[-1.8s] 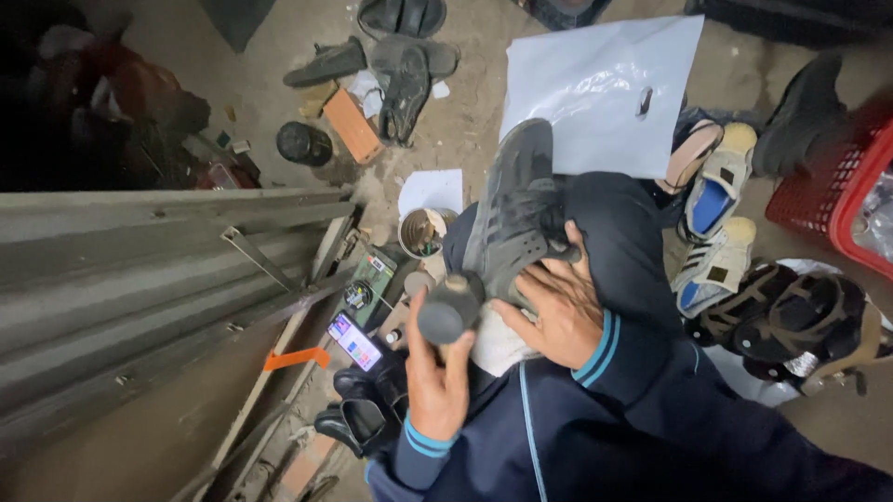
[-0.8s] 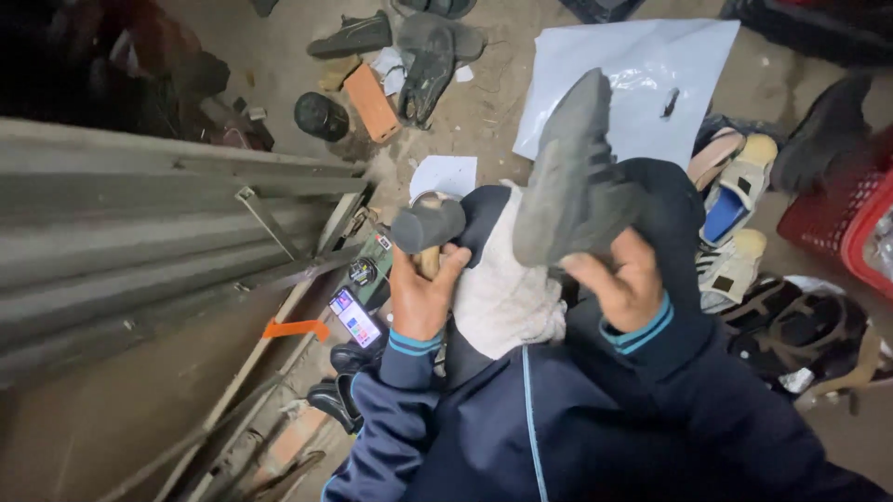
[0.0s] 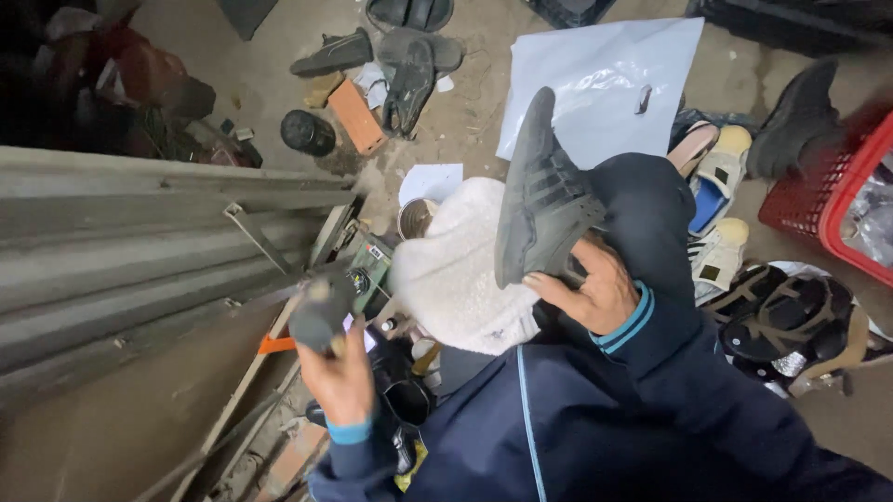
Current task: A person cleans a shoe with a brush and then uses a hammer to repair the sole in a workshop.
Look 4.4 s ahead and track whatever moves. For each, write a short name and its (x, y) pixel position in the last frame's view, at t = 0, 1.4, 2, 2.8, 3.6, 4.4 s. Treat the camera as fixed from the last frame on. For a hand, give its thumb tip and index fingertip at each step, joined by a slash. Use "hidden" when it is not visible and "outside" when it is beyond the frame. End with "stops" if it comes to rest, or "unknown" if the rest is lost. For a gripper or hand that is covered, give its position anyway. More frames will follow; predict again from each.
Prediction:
black rubber mallet: (322, 310) (441, 301) (452, 290) (391, 231) (391, 248) (407, 259)
dark gray lace-up sneaker: (544, 195) (505, 240) (483, 224) (490, 251) stops
left hand: (365, 324)/(326, 308) (463, 318)/(419, 281) (470, 302)/(424, 266) (409, 253)/(384, 226) (409, 268)/(379, 238) (425, 274)/(395, 243)
right hand: (530, 276)/(532, 250) (506, 302)/(524, 298) (491, 288)/(492, 282) (514, 316)/(547, 316) (535, 303)/(553, 302) (545, 328)/(540, 274)

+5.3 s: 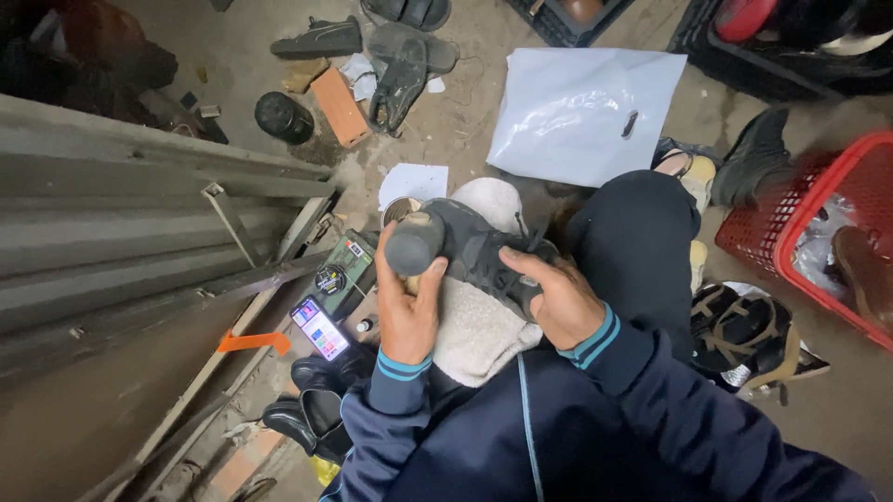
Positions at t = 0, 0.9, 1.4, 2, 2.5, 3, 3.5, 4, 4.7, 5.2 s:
black rubber mallet: (414, 243) (418, 271) (395, 245) (439, 277) (471, 290) (440, 279) (482, 284) (489, 261) (484, 263) (388, 295)
dark gray lace-up sneaker: (491, 259) (488, 255) (508, 256) (529, 273) (530, 272) (543, 258) (549, 262) (546, 268) (569, 233) (569, 227)
left hand: (438, 262)/(390, 224) (446, 281)/(405, 253) (422, 258)/(383, 228) (457, 290)/(413, 256) (483, 322)/(451, 272) (457, 305)/(440, 267) (499, 314)/(485, 276) (511, 300)/(491, 260) (501, 290)/(457, 243) (432, 310)/(412, 285)
right hand: (496, 255)/(486, 247) (503, 247)/(491, 235) (482, 256)/(478, 255) (496, 314)/(519, 333) (504, 333)/(537, 334) (538, 298)/(554, 306) (529, 317)/(568, 332) (522, 345)/(527, 308) (551, 273)/(585, 310) (574, 271)/(574, 277)

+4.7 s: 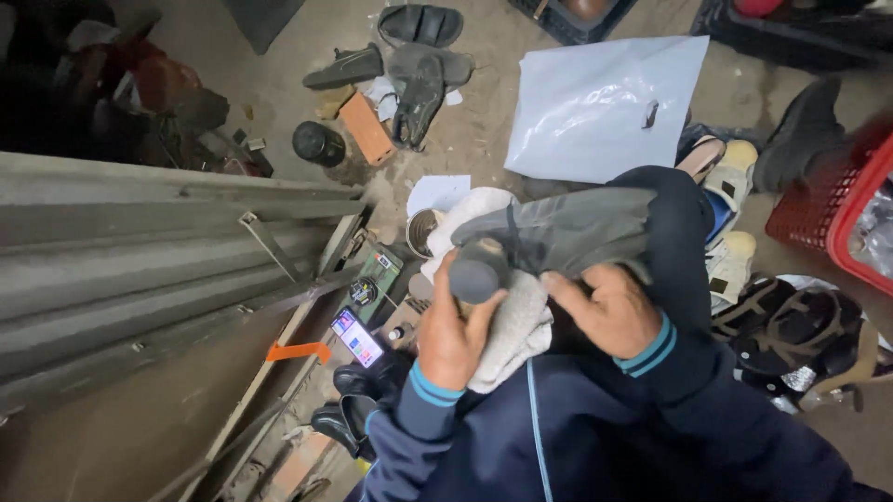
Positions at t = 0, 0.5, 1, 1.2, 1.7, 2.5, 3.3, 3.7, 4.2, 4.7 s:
black rubber mallet: (479, 271) (392, 305) (422, 285) (473, 264) (444, 292) (464, 267) (456, 243) (422, 223) (446, 236) (436, 259)
dark gray lace-up sneaker: (565, 234) (571, 226) (564, 229) (574, 227) (517, 262) (516, 258) (516, 256) (513, 254) (521, 266) (507, 263)
left hand: (497, 295)/(451, 253) (435, 318)/(415, 295) (443, 308)/(417, 272) (466, 294)/(445, 253) (437, 329)/(441, 331) (458, 301)/(462, 276) (448, 279)/(444, 282) (433, 262)/(435, 266) (444, 264)/(447, 275) (428, 286)/(440, 312)
right hand: (548, 275)/(587, 311) (580, 271)/(578, 278) (557, 260)/(559, 260) (565, 265)/(557, 248) (517, 251)/(518, 228) (511, 244)/(501, 211) (522, 237)/(515, 198) (513, 229)/(519, 199) (495, 249)/(510, 221) (496, 296)/(484, 265)

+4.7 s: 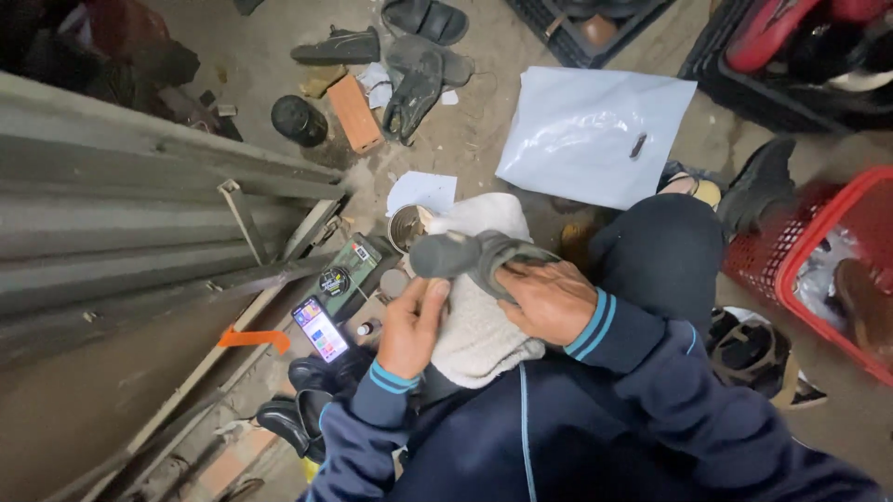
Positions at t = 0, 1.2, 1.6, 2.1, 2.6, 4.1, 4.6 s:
black rubber mallet: (444, 255) (445, 297) (460, 291) (459, 284) (479, 283) (471, 287) (440, 276)
dark gray lace-up sneaker: (513, 268) (539, 247) (544, 237) (558, 232) (525, 260) (524, 272) (516, 279)
left hand: (434, 281)/(440, 309) (437, 329)/(442, 319) (454, 326)/(457, 309) (452, 319)/(454, 320) (460, 315)/(452, 322) (471, 320)/(474, 297) (439, 313)/(443, 306)
right hand: (500, 299)/(488, 268) (504, 302)/(511, 299) (516, 325)/(528, 314) (520, 315)/(532, 317) (515, 341)/(515, 322) (544, 289)/(526, 258) (534, 298)/(525, 274)

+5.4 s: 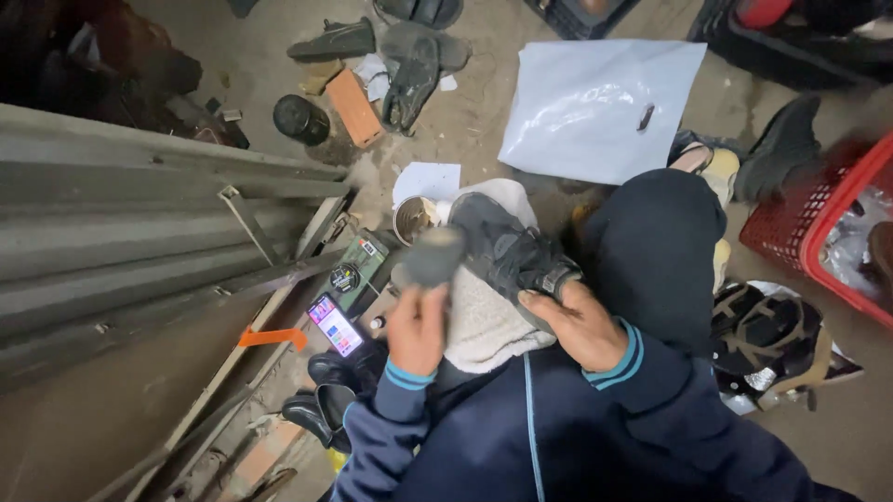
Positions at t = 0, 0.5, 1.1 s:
black rubber mallet: (431, 258) (390, 244) (411, 259)
dark gray lace-up sneaker: (516, 258) (506, 261) (508, 274)
left hand: (434, 295)/(436, 281) (409, 271)/(430, 303) (411, 286)/(421, 297)
right hand: (494, 272)/(493, 262) (487, 278)/(494, 263) (521, 300)/(540, 319)

